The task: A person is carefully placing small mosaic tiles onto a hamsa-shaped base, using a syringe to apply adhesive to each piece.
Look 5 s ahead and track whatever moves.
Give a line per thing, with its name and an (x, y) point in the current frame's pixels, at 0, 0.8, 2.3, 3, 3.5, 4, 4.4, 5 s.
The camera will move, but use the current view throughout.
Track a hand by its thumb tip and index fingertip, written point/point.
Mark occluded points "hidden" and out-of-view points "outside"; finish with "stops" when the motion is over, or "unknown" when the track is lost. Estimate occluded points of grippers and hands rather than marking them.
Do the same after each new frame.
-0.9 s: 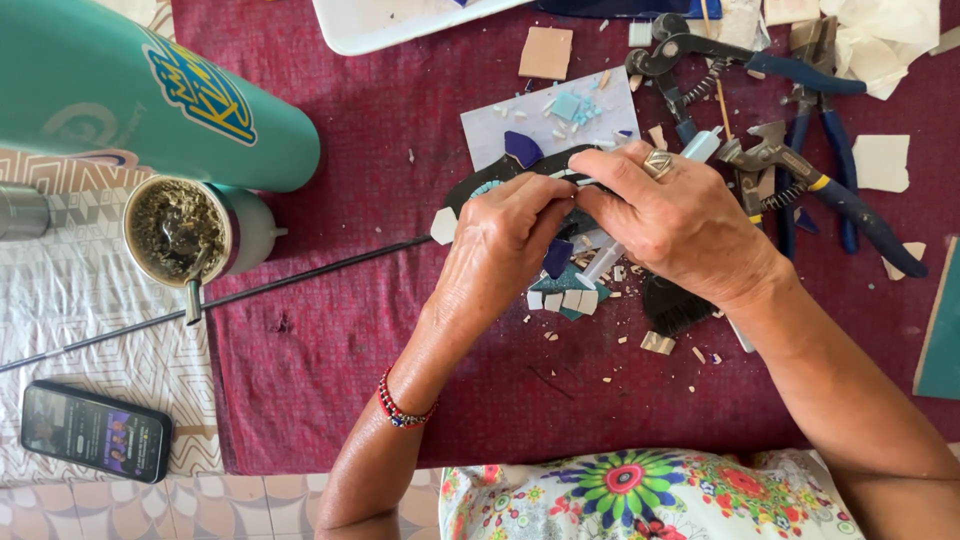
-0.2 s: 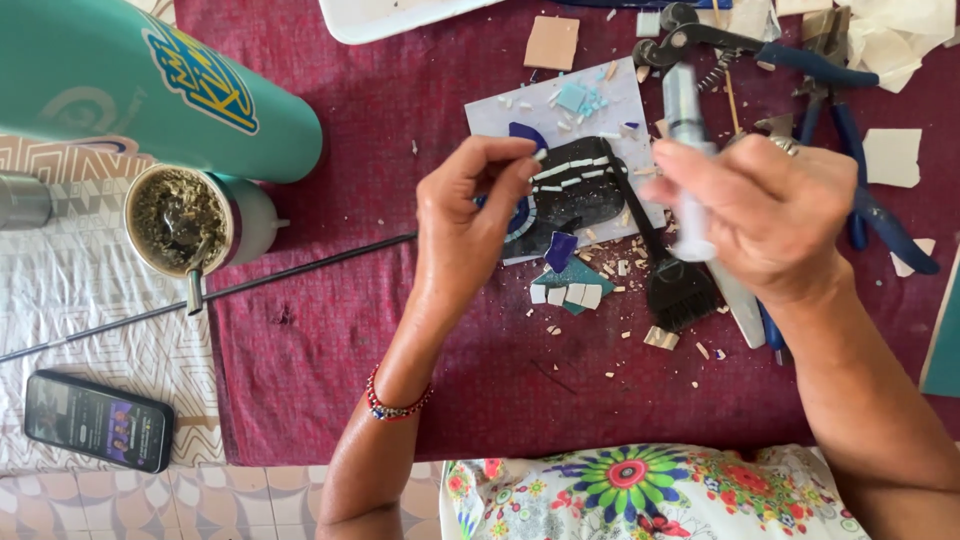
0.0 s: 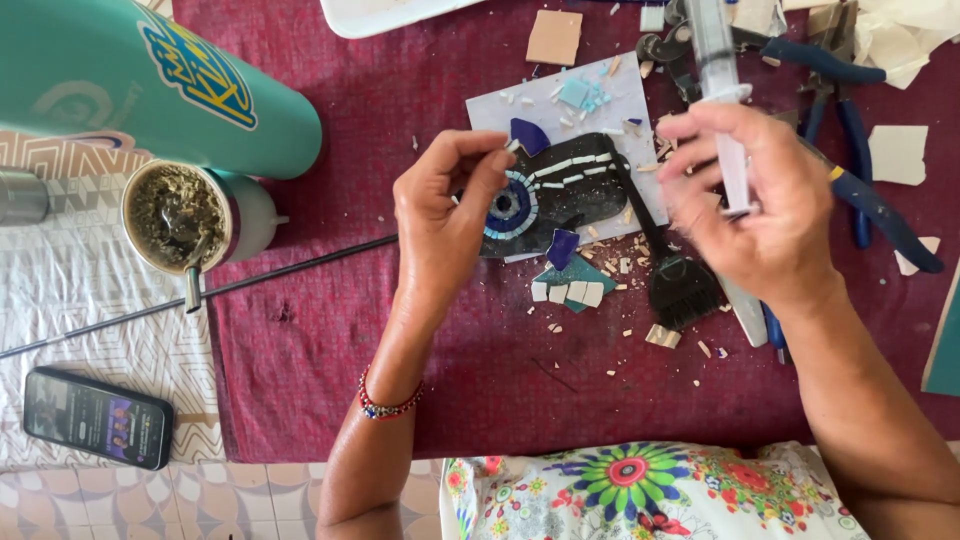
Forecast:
clear plastic syringe: (722, 93) (663, 104) (730, 106) stops
black long-handled brush: (660, 249) (660, 249) (660, 249) (704, 158) (574, 189) (624, 177) (673, 167) (684, 163)
left hand: (504, 158)/(505, 149) (511, 168)/(514, 162) (514, 170)/(517, 165) (492, 154)/(493, 145) stops
right hand: (669, 199)/(695, 126) (688, 153)/(697, 117) (646, 232)/(673, 213) (693, 165)/(675, 149) (568, 197)/(578, 189) (619, 183)/(628, 178) (648, 174)/(638, 167) (663, 170)/(652, 164)

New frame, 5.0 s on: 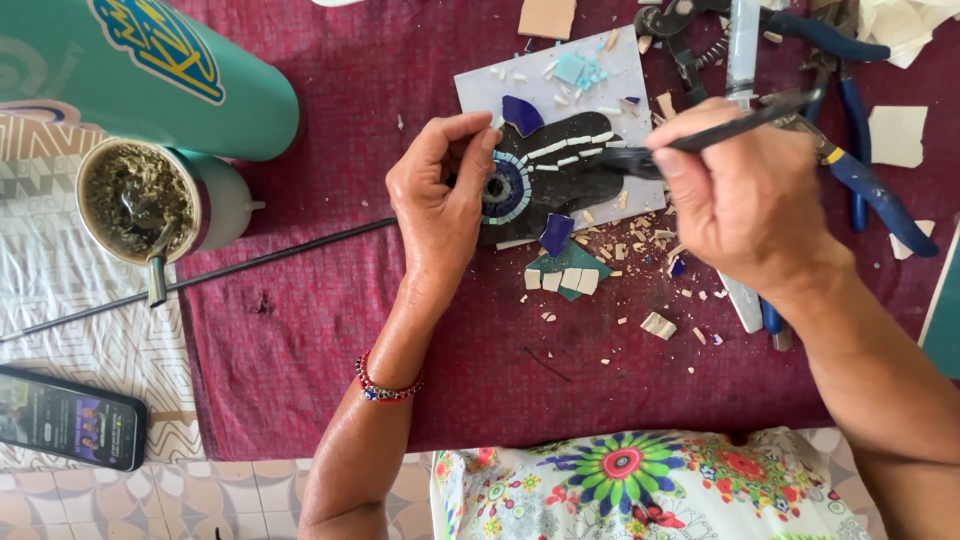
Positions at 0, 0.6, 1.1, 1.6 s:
black long-handled brush: (701, 139) (613, 184) (645, 160) (749, 156)
right hand: (671, 150)/(657, 144) (592, 188)/(584, 180) (633, 162)/(650, 163) (721, 167)/(714, 164)

